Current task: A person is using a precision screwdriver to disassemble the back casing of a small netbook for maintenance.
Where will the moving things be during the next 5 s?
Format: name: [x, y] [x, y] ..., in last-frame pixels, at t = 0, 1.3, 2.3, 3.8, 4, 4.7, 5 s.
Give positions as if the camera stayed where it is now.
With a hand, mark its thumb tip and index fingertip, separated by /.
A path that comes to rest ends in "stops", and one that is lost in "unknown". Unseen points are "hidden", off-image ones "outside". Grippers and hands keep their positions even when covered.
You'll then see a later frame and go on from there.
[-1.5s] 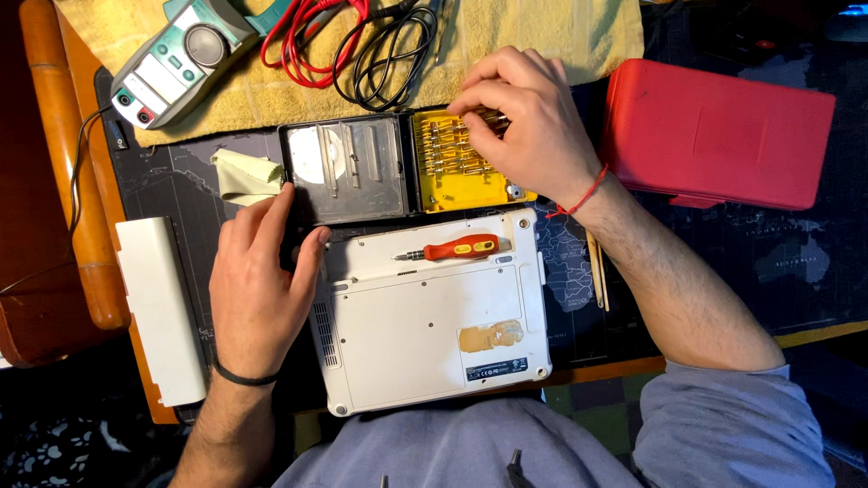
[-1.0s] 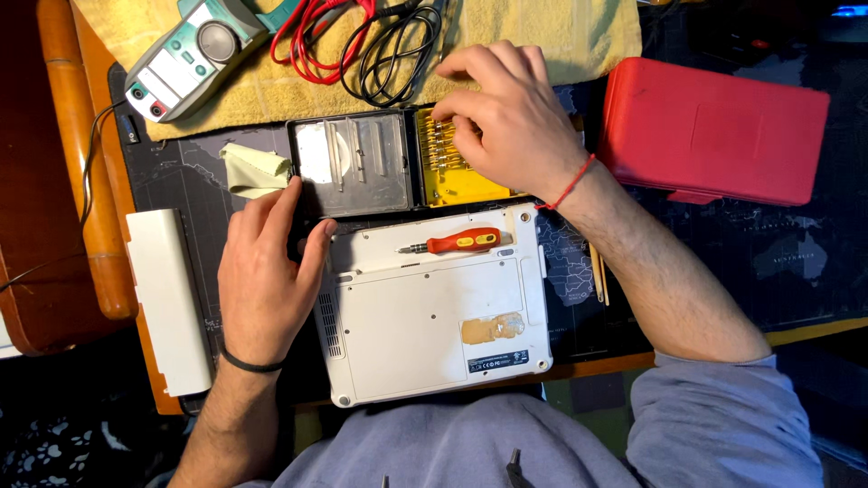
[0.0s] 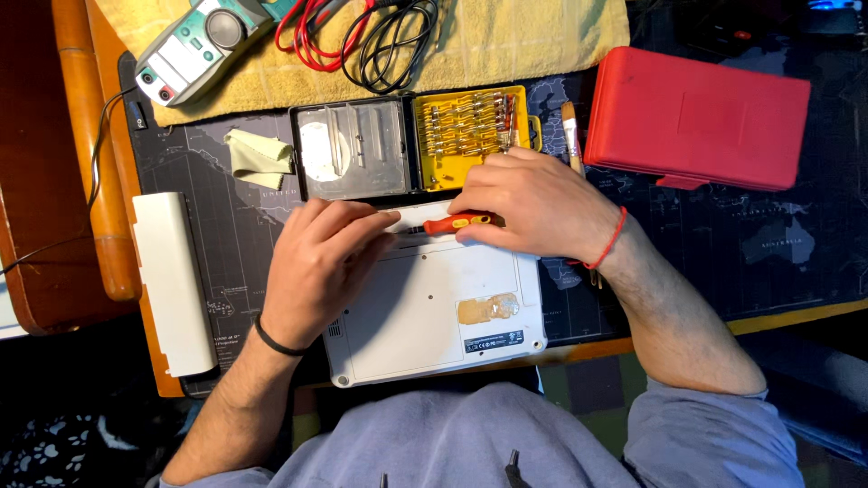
red and yellow precision screwdriver: [452, 224] [474, 109] [455, 215] stops
left hand: [388, 236]/[394, 221] [383, 229]/[386, 200] [379, 225]/[383, 198] [371, 225]/[369, 199] [371, 228]/[373, 199] [394, 276]/[382, 256] [398, 277]/[385, 256]
right hand: [453, 232]/[456, 211] [481, 97]/[471, 97] [459, 220]/[464, 205] [445, 159]/[460, 159] [449, 154]/[449, 163] [398, 270]/[387, 268] [401, 271]/[391, 269]

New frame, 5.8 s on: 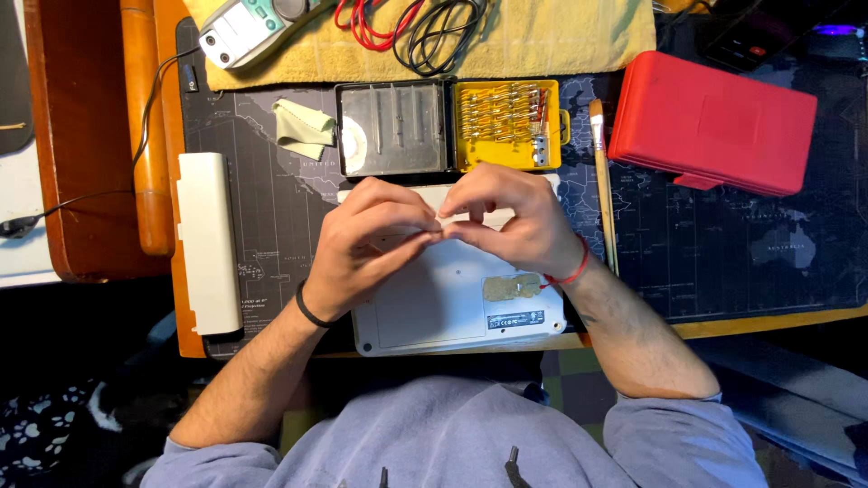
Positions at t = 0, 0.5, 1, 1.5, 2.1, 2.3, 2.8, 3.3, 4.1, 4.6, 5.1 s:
left hand: [438, 234]/[438, 227] [435, 218]/[433, 198] [419, 206]/[416, 171] [420, 207]/[417, 172] [417, 206]/[416, 173] [418, 207]/[417, 172] [418, 207]/[417, 173] [419, 207]/[418, 172] [418, 205]/[417, 173] stops
right hand: [443, 228]/[441, 214] [470, 183]/[462, 187] [473, 74]/[478, 77] [472, 73]/[480, 82] [479, 78]/[476, 96] [460, 90]/[471, 88] [496, 87]/[486, 96] [488, 93]/[479, 98] [498, 90]/[477, 96] [509, 95]/[476, 99] [510, 123]/[486, 131]

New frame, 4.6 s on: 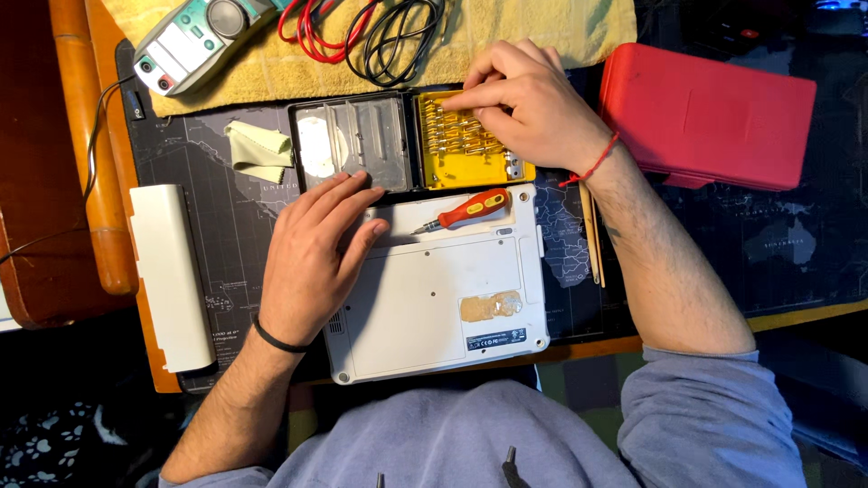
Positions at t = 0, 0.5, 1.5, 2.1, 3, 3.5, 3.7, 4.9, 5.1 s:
left hand: [382, 224]/[380, 192] [381, 222]/[380, 192] [382, 214]/[394, 193] [425, 136]/[428, 144] [429, 136]/[433, 139] [431, 153]/[425, 131] [437, 143]/[419, 141] [421, 157]/[418, 151] [409, 185]/[413, 181]
right hand: [479, 100]/[444, 106] [479, 133]/[455, 143] [480, 232]/[483, 219] [510, 189]/[514, 183] [519, 178]/[519, 180] [515, 184]/[516, 181] [516, 185]/[516, 180] [518, 178]/[516, 183] [530, 158]/[519, 158]

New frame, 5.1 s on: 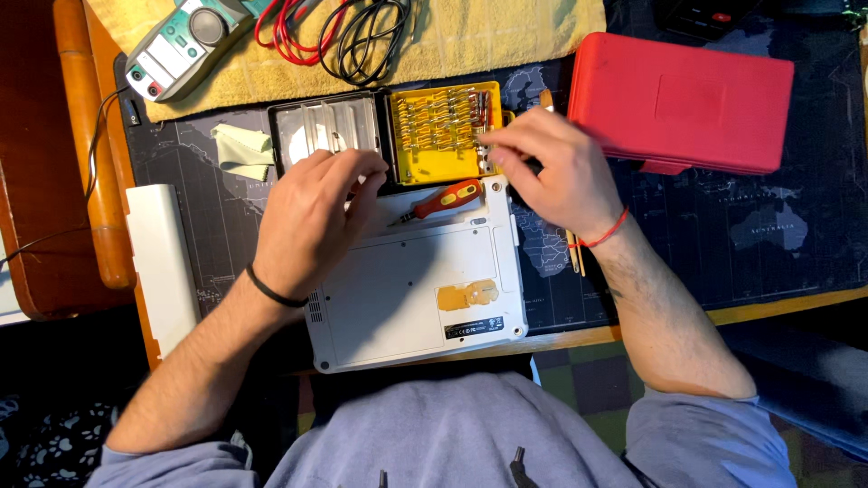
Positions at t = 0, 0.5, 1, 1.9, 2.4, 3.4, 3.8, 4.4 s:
red and yellow precision screwdriver: [441, 202] [441, 202] [441, 202] [441, 202] [439, 202] [473, 161] [423, 208] [424, 203]
small metal screwdriver bit: [393, 224] [393, 224] [393, 224] [393, 224] [394, 222] [445, 142] [386, 191] [350, 175]
left hand: [378, 177]/[380, 172] [380, 184]/[379, 186] [368, 193]/[384, 176] [373, 186]/[372, 193] [376, 190]/[378, 191] [370, 195]/[369, 172] [387, 203]/[385, 180] [348, 178]/[350, 166]
right hand: [496, 148]/[487, 149] [499, 68]/[472, 88] [495, 81]/[459, 95] [480, 59]/[474, 59] [448, 189]/[448, 182] [477, 166]/[470, 161] [429, 209]/[418, 203] [420, 210]/[413, 196]

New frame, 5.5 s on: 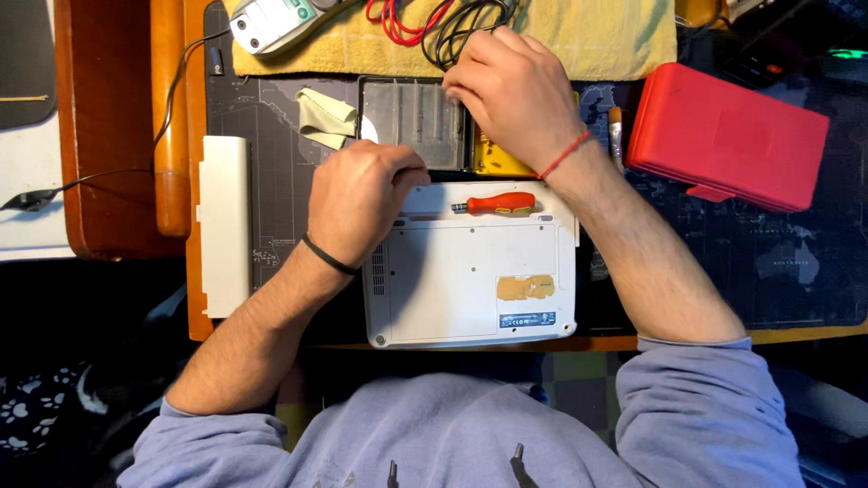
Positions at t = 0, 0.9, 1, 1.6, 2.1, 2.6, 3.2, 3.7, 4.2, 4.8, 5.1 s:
red and yellow precision screwdriver: [495, 205] [495, 205] [495, 205] [491, 204] [512, 173] [508, 178] [512, 178] [500, 178] [484, 206] stops
small metal screwdriver bit: hidden hidden hidden hidden [472, 165] [476, 176] [469, 170] [457, 182] hidden hidden hidden
left hand: [420, 175]/[417, 179] [423, 166]/[423, 165] [423, 164]/[428, 154] [441, 162]/[445, 157] [463, 167]/[464, 157] [471, 170]/[470, 167] [459, 162]/[462, 143] [457, 181]/[461, 177] [440, 167]/[445, 159] [466, 189]/[467, 180] [463, 188]/[460, 164]
right hand: [448, 82]/[452, 87] [445, 93]/[446, 78] [464, 100]/[468, 98] [492, 205]/[499, 196] [504, 184]/[501, 163] [503, 181]/[501, 167] [512, 181]/[504, 175] [498, 182]/[490, 170] [487, 206]/[483, 195] [507, 167]/[503, 165] [507, 114]/[520, 115]

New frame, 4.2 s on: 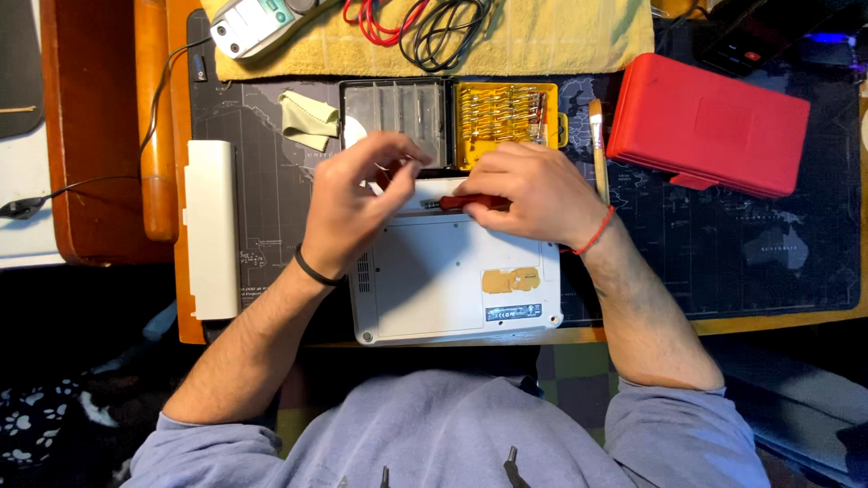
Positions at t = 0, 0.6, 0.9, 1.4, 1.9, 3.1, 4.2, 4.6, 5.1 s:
left hand: [418, 163]/[422, 155] [446, 185]/[446, 176] [443, 184]/[439, 160] [440, 186]/[439, 163] [437, 185]/[439, 164] [436, 189]/[439, 161] [429, 187]/[431, 165] stops
right hand: [468, 202]/[464, 191] [486, 162]/[481, 160] [485, 110]/[498, 111] [472, 110]/[489, 115] [481, 107]/[488, 121] [552, 102]/[544, 99] [521, 126]/[523, 131] [512, 127]/[518, 131] [543, 121]/[548, 112]

